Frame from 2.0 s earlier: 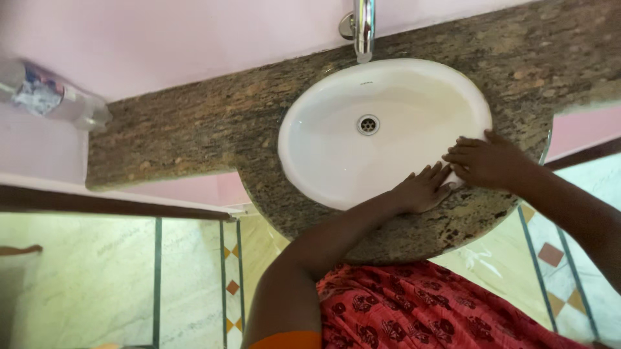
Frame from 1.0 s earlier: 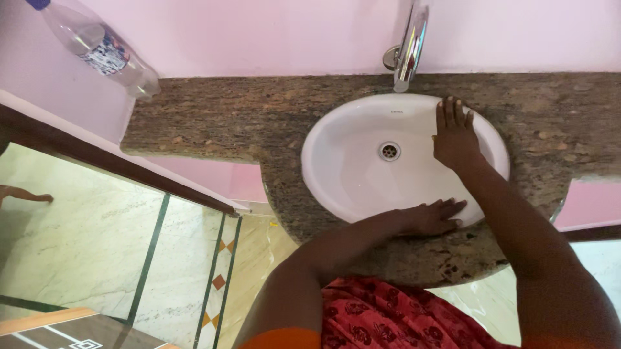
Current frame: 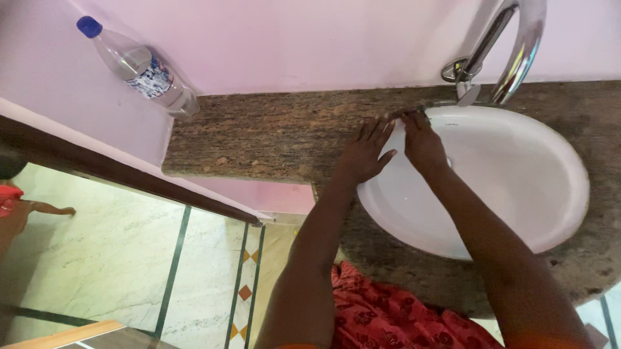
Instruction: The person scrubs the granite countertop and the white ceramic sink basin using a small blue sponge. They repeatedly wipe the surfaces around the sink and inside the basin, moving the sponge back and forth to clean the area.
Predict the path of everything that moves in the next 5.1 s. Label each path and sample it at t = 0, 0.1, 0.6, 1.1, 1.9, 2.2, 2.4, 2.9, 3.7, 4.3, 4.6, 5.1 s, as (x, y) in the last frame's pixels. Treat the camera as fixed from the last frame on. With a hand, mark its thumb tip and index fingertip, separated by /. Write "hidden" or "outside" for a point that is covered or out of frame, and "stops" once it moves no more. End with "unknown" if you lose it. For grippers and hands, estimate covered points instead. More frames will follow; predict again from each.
small blue sponge: (414, 114) (417, 116) hidden hidden hidden hidden (373, 121) (360, 159) (491, 293) (391, 269) (531, 309) hidden
left hand: (396, 152)/(392, 121) (397, 149)/(390, 118) (393, 151)/(385, 119) (393, 154)/(384, 120) (389, 147)/(372, 113) (385, 137)/(369, 109) (363, 128)/(354, 108) (329, 138)/(348, 124) (408, 224)/(405, 195) (418, 238)/(406, 227) (425, 245)/(417, 239) (493, 308)/(511, 280)
right hand: (414, 136)/(410, 117) (403, 137)/(401, 121) (411, 125)/(397, 108) (483, 106)/(502, 85) (420, 111)/(436, 93) (355, 154)/(361, 122) (361, 146)/(375, 115) (344, 193)/(351, 165) (492, 327)/(474, 295) (394, 305)/(384, 279) (503, 322)/(500, 301) (555, 279)/(602, 275)

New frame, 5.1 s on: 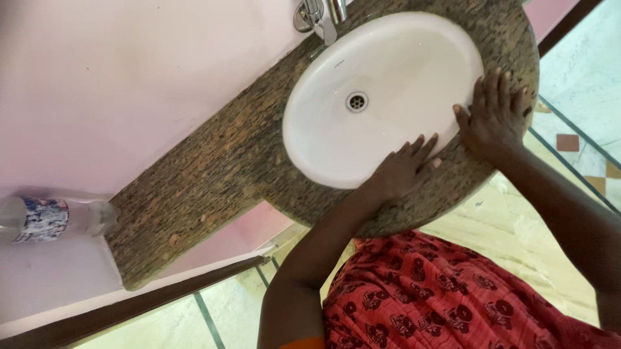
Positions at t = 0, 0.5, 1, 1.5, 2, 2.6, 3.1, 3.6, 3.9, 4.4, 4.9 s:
small blue sponge: hidden hidden hidden hidden (344, 16) outside hidden hidden hidden hidden hidden
left hand: (437, 165)/(435, 134) (484, 141)/(473, 101) (435, 123)/(424, 92) (307, 86)/(299, 58) (308, 87)/(298, 57) (310, 89)/(296, 59) (308, 83)/(285, 56) (298, 77)/(275, 58) (300, 78)/(278, 62) (295, 83)/(281, 70) (253, 140)/(243, 127)
right hand: (456, 107)/(482, 77) (462, 32)/outside (451, 7)/outside outside (339, 43)/(326, 23) outside (316, 51)/(317, 29) (317, 59)/(308, 44) (361, 5)/outside (330, 41)/(344, 9) (261, 113)/(262, 88)

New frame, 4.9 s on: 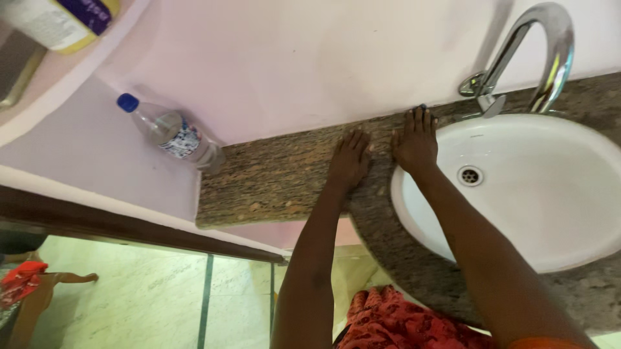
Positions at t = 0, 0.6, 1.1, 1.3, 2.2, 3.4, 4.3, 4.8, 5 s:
small blue sponge: hidden hidden hidden hidden hidden hidden (427, 124) (506, 159) (545, 177)
left hand: (370, 150)/(368, 134) (348, 178)/(350, 164) (395, 200)/(393, 170) (415, 167)/(415, 140) (285, 171)/(261, 157) (355, 163)/(348, 144) (364, 170)/(356, 137) (366, 174)/(359, 143) (384, 169)/(379, 140)
right hand: (394, 132)/(409, 112) (352, 221)/(350, 190) (389, 241)/(401, 218) (391, 243)/(404, 219) (394, 240)/(409, 216) (380, 147)/(397, 126) (420, 141)/(420, 122) (554, 119)/(606, 92) (597, 134)/outside

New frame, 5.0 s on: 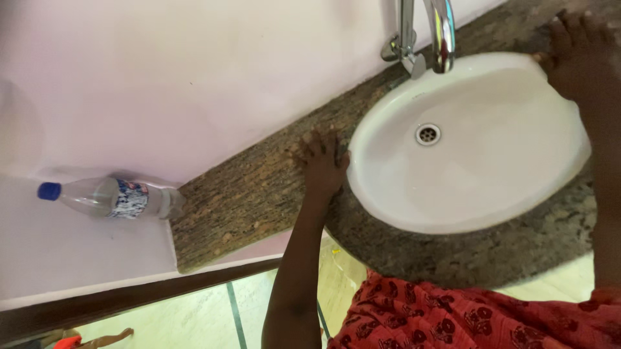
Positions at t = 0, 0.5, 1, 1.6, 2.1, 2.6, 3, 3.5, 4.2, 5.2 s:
small blue sponge: (494, 97) outside hidden hidden hidden hidden (351, 170) (370, 79) hidden (584, 141)
left hand: (348, 155)/(331, 130) (477, 210)/(463, 187) (506, 198)/(508, 177) (480, 195)/(486, 185) (397, 173)/(398, 158) (349, 151)/(348, 133) (334, 138)/(330, 123) (359, 137)/(339, 120) (373, 129)/(368, 99) (543, 207)/(535, 165)
right hand: (520, 38)/outside (619, 124)/outside (505, 244)/(521, 205) (502, 277)/(481, 242) (463, 279)/(426, 259) (390, 239)/(362, 223) (371, 202)/(352, 184) (371, 106)/(361, 80) (492, 30)/outside (573, 173)/(587, 131)

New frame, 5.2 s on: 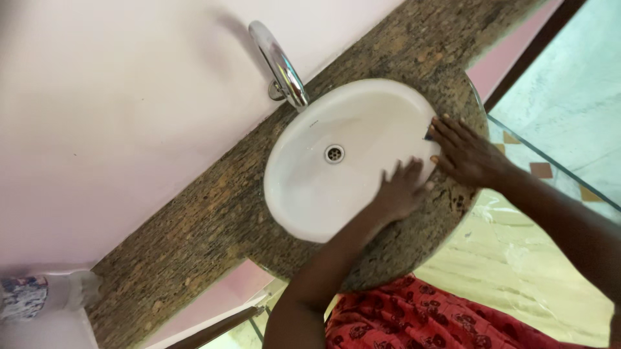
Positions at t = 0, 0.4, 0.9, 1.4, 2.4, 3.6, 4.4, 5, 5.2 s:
small blue sponge: (431, 134) (438, 168) hidden hidden hidden hidden hidden hidden hidden
left hand: (427, 189)/(414, 159) (438, 223)/(424, 176) (466, 192)/(453, 148) (488, 144)/(472, 110) (444, 134)/(431, 112) (259, 192)/(241, 183) (239, 205)/(227, 198) (326, 257)/(287, 249) (280, 237)/(242, 237)
right hand: (432, 158)/(431, 127) (433, 199)/(447, 162) (435, 94)/(447, 64) outside (369, 67)/(365, 43) (263, 129)/(279, 107) (252, 223)/(227, 209) (322, 277)/(282, 262) (276, 253)/(248, 243)

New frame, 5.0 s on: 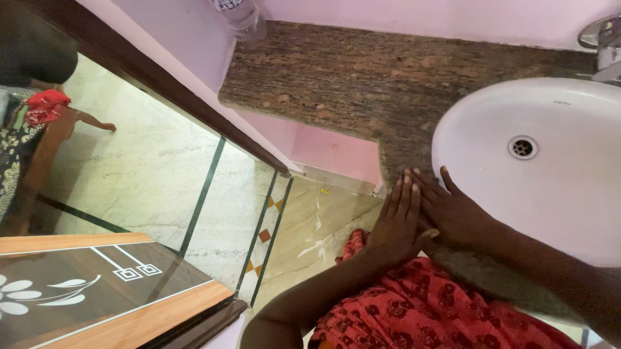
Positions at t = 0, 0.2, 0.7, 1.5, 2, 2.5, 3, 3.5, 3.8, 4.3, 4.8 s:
left hand: (436, 228)/(411, 183) (419, 167)/(389, 127) (410, 158)/(388, 118) (441, 156)/(434, 120) (420, 155)/(417, 125) (410, 200)/(395, 153) (447, 108)/(425, 65) (405, 156)/(381, 106) (405, 95)/(377, 56) (371, 139)/(334, 99) (264, 91)/(221, 78)
right hand: (415, 236)/(404, 187) (391, 170)/(383, 136) (389, 169)/(380, 133) (413, 170)/(421, 126) (405, 165)/(406, 131) (398, 207)/(401, 166) (427, 95)/(435, 66) (386, 147)/(389, 107) (381, 92)/(386, 59) (346, 136)/(339, 99) (243, 94)/(227, 73)

